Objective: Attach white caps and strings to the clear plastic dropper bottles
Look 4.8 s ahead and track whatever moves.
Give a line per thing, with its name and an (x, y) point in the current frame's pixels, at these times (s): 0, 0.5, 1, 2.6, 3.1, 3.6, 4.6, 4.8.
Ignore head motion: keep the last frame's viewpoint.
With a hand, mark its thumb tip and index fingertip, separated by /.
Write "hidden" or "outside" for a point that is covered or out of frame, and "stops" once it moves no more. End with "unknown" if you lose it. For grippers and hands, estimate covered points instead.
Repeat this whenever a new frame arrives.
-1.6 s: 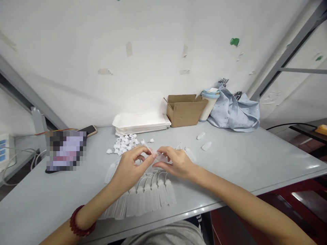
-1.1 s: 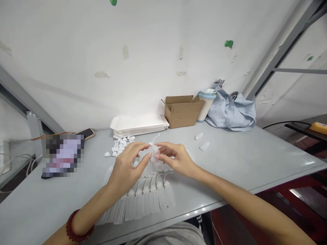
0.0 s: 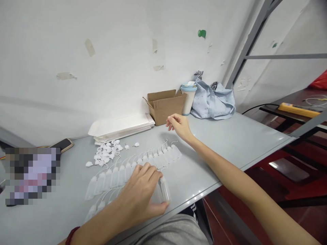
clear plastic dropper bottle: (183, 130) (183, 130) (183, 130) (183, 130) (183, 130) (183, 129) (145, 157) (145, 159)
left hand: (163, 200)/(163, 183) (165, 201)/(162, 184) (152, 169)/(148, 159) (107, 148)/(111, 145) (113, 153)/(118, 151) (115, 151)/(119, 153) (137, 159)/(138, 166) (138, 159)/(137, 167)

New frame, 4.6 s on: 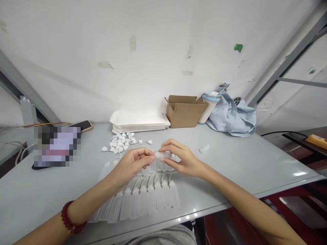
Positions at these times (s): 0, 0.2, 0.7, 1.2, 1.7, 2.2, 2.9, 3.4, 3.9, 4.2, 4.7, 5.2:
clear plastic dropper bottle: (163, 155) (164, 157) (164, 158) (162, 161) (162, 159) (160, 161) (164, 164) (184, 192) (184, 194) (181, 193) stops
white tip with thin string: (154, 154) (156, 156) (155, 155) (155, 157) (156, 151) (155, 152) (161, 148) hidden hidden hidden (177, 179) (177, 179)
left hand: (156, 156)/(154, 163) (157, 155)/(154, 163) (159, 157)/(158, 156) (157, 160)/(161, 158) (147, 150)/(146, 137) (158, 159)/(157, 164) (161, 169)/(162, 153) (183, 201)/(181, 182) (186, 206)/(180, 186) (183, 204)/(177, 186) (184, 199)/(174, 178) (134, 142)/(135, 143)
right hand: (164, 160)/(158, 154) (164, 161)/(158, 156) (164, 163)/(157, 154) (161, 168)/(161, 152) (161, 169)/(157, 152) (159, 173)/(159, 155) (159, 165)/(166, 156) (192, 122)/(187, 139) (183, 133)/(188, 139) (189, 135)/(193, 139) (198, 142)/(203, 145) (199, 148)/(203, 150)

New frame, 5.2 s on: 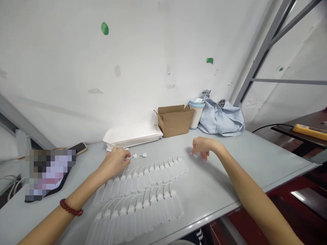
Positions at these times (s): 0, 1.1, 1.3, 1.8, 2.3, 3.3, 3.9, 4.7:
clear plastic dropper bottle: (195, 152) (158, 156) (150, 172) (150, 173) (151, 171) (148, 171) (150, 173) (151, 168)
white tip with thin string: hidden (124, 150) (132, 155) (139, 165) (139, 165) (141, 166) (144, 171) (149, 155)
left hand: (128, 158)/(130, 159) (126, 151)/(127, 156) (133, 157)/(134, 163) (138, 161)/(140, 168) (144, 168)/(145, 165) (147, 171)/(148, 166) (149, 171)/(148, 170) (152, 179)/(152, 165)
right hand: (193, 154)/(197, 155) (161, 161)/(158, 153) (153, 177)/(147, 168) (154, 177)/(146, 166) (153, 175)/(147, 167) (152, 179)/(145, 166) (150, 176)/(149, 170) (150, 172)/(153, 168)

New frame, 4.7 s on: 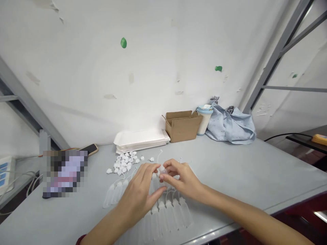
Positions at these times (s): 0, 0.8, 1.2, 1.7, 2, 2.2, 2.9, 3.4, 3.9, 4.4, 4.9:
clear plastic dropper bottle: (161, 173) (179, 181) (175, 154) (163, 160) (154, 164) (154, 174) (158, 177) (158, 179) (157, 179) (160, 183) (162, 185)
small white cap: (152, 159) (152, 159) (151, 158) (157, 164) (148, 165) (148, 173) (152, 179) (152, 178) (151, 178) (152, 183) (153, 184)
white tip with thin string: (159, 159) (170, 149) (174, 144) (155, 159) (144, 169) (143, 176) (151, 186) (152, 188) (141, 179) (148, 193) (144, 193)
left hand: (161, 184)/(162, 169) (177, 188)/(179, 175) (154, 159)/(155, 155) (157, 163)/(156, 166) (152, 164)/(151, 170) (152, 173)/(152, 181) (153, 181)/(154, 179) (151, 180)/(154, 179) (156, 179)/(154, 189) (157, 184)/(158, 184) (158, 186)/(156, 194)
right hand: (161, 177)/(163, 173) (180, 179)/(171, 176) (169, 157)/(168, 153) (163, 162)/(160, 156) (154, 167)/(150, 160) (156, 175)/(149, 167) (156, 180)/(153, 174) (158, 179)/(153, 175) (160, 181)/(152, 179) (160, 185)/(156, 183) (161, 186)/(157, 183)

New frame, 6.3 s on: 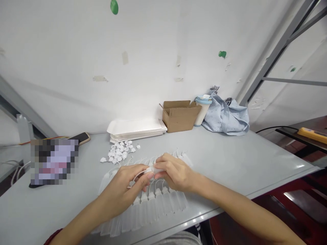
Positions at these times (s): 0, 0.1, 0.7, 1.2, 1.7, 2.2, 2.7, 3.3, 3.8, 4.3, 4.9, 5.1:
clear plastic dropper bottle: (157, 170) (157, 171) (158, 172) (157, 172) (167, 136) (163, 143) stops
small white cap: (150, 170) (149, 171) (152, 172) (155, 175) (161, 138) (157, 140) stops
white tip with thin string: (139, 175) (140, 175) (141, 178) (148, 187) hidden hidden hidden hidden hidden hidden hidden hidden
left hand: (151, 173)/(146, 190) (150, 174)/(145, 191) (155, 174)/(152, 188) (153, 178)/(154, 179) (139, 150)/(142, 153) (157, 139)/(161, 141) (164, 137)/(161, 146) (163, 138)/(162, 141) (160, 125)/(156, 128) (153, 125)/(150, 127) (151, 125)/(149, 126) (151, 126)/(149, 126)
right hand: (157, 175)/(155, 170) (158, 176)/(155, 171) (159, 171)/(159, 173) (157, 157)/(166, 166) (165, 139)/(166, 134) (118, 203)/(118, 199) (130, 200)/(124, 194) (131, 200)/(129, 198) (137, 176)/(125, 171) (134, 173)/(119, 169) (135, 172)/(120, 164) (134, 171)/(120, 168)

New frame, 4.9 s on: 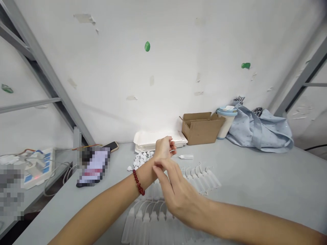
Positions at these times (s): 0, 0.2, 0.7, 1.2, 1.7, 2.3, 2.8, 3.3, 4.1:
clear plastic dropper bottle: (214, 178) (214, 178) (214, 178) (214, 178) (218, 176) (187, 162) (176, 170) (180, 177) (182, 181)
small white cap: (160, 159) (160, 159) (160, 159) (161, 159) (162, 160) (166, 167) (167, 168) (173, 177) (173, 181)
left hand: (174, 139)/(173, 139) (174, 139)/(172, 139) (163, 139)/(163, 140) (160, 158)/(162, 160) (161, 159)/(160, 160) (169, 167)/(166, 168) (170, 170)/(169, 170) (176, 178)/(174, 180) (176, 177)/(174, 187)
right hand: (165, 186)/(150, 176) (163, 185)/(150, 180) (176, 163)/(168, 159) (189, 151)/(187, 147) (217, 178)/(217, 176) (186, 166)/(183, 166) (177, 168)/(171, 175) (180, 173)/(181, 186) (180, 173)/(191, 186)

